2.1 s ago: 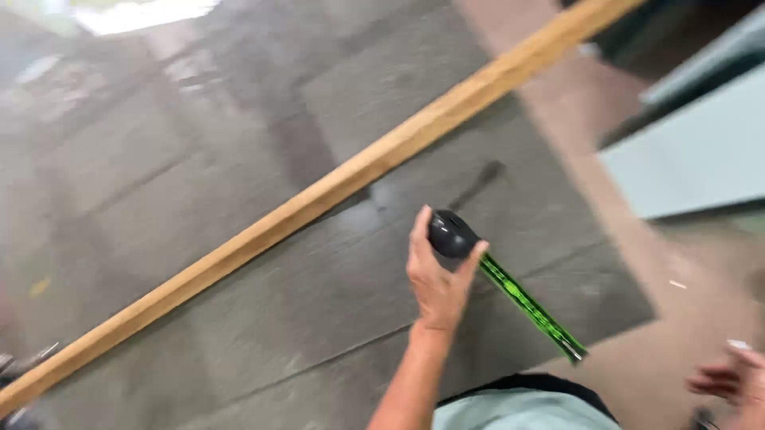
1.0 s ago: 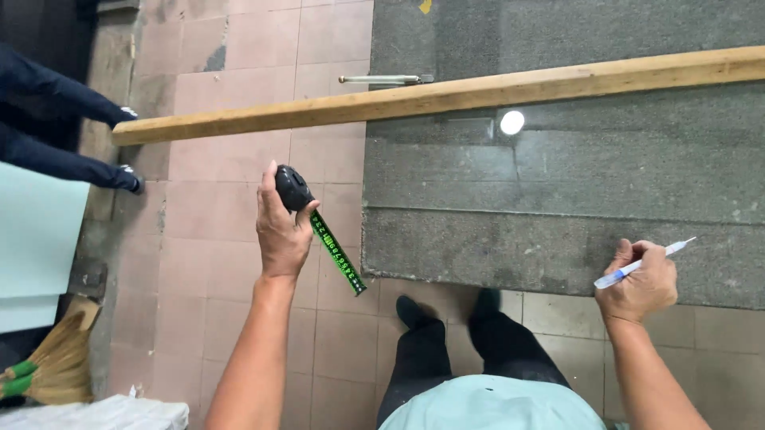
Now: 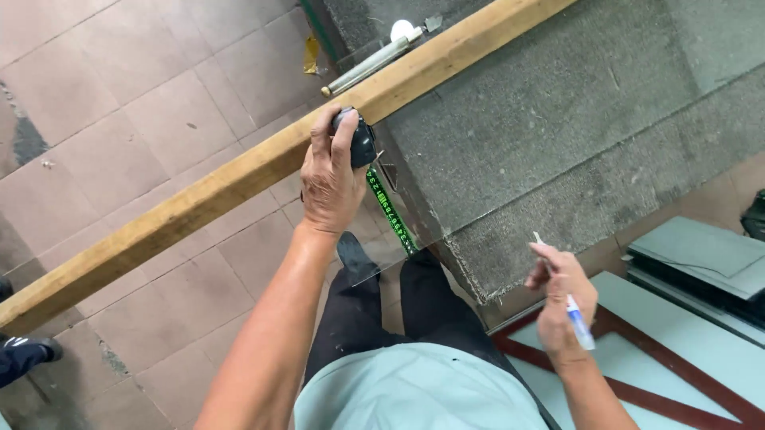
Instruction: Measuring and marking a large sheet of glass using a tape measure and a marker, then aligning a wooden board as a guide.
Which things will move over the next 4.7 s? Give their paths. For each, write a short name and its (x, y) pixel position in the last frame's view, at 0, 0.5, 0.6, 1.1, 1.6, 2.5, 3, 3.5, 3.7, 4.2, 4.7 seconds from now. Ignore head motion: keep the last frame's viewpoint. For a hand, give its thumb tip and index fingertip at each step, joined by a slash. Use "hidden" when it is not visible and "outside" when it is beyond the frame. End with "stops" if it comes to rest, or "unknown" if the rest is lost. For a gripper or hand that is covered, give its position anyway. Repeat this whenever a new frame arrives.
black tape measure with green blade: (355, 140) (364, 138) (363, 138) (365, 135) (366, 135) hidden hidden outside outside outside outside
white and blue marker pen: (567, 299) (447, 241) (444, 241) (446, 237) (445, 235) hidden hidden outside outside outside outside
long wooden board: (299, 143) (299, 143) (299, 143) (299, 143) (299, 143) (299, 143) (299, 143) (299, 143) (299, 143) outside outside
right hand: (557, 270)/(537, 249) (413, 215)/(413, 211) (413, 215)/(410, 208) (412, 210)/(412, 205) (413, 208)/(412, 204) unknown

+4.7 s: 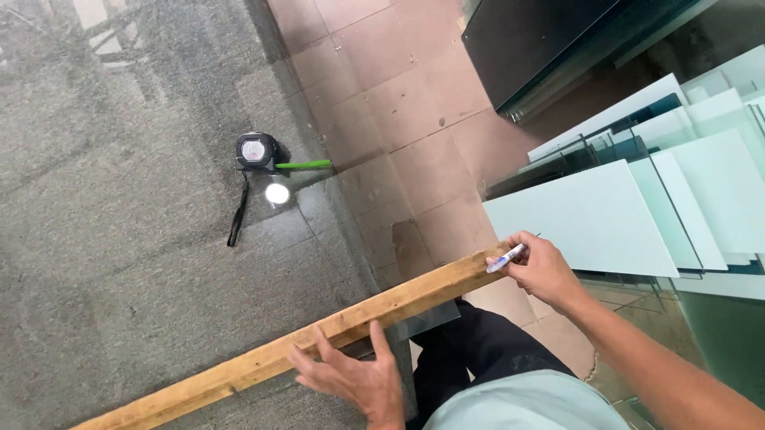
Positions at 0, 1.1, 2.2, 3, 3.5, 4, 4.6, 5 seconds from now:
long wooden board: (299, 348) (274, 360) (279, 356) (274, 355) (177, 385) (174, 387) (230, 361) (243, 358)
left hand: (375, 325)/(314, 329) (383, 308)/(317, 334) (383, 306)/(316, 332) (383, 305)/(317, 329) (406, 286)/(332, 323) (423, 285)/(341, 323) stops

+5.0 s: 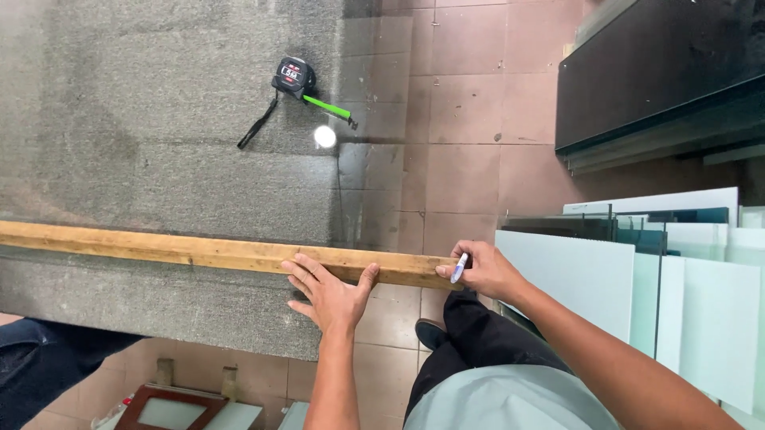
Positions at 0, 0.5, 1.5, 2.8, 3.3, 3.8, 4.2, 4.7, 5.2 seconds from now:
white and blue marker pen: (459, 268) (458, 271) (458, 269) (458, 265) (457, 263) (457, 261) (458, 259) (461, 257) (476, 168)
long wooden board: (221, 253) (235, 255) (227, 253) (250, 255) (228, 249) (256, 248) (222, 246) (227, 250) (224, 189)
right hand: (440, 275)/(455, 269) (440, 272)/(455, 268) (437, 273)/(453, 268) (435, 271)/(452, 265) (435, 268)/(451, 261) (433, 267)/(449, 261) (433, 264)/(448, 259) (439, 262)/(447, 263) (455, 166)/(467, 175)

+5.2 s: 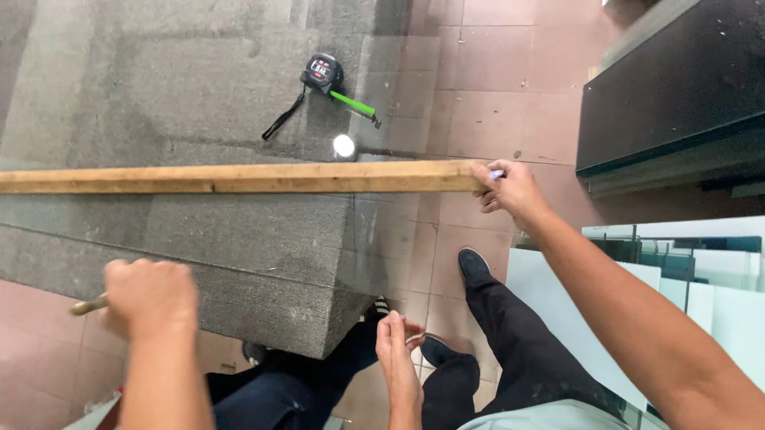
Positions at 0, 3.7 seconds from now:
white and blue marker pen: (496, 174) (455, 183)
long wooden board: (239, 179) (163, 110)
left hand: (126, 275)/(136, 269) (269, 362)/(277, 376)
right hand: (474, 170)/(485, 181) (432, 178)/(439, 184)

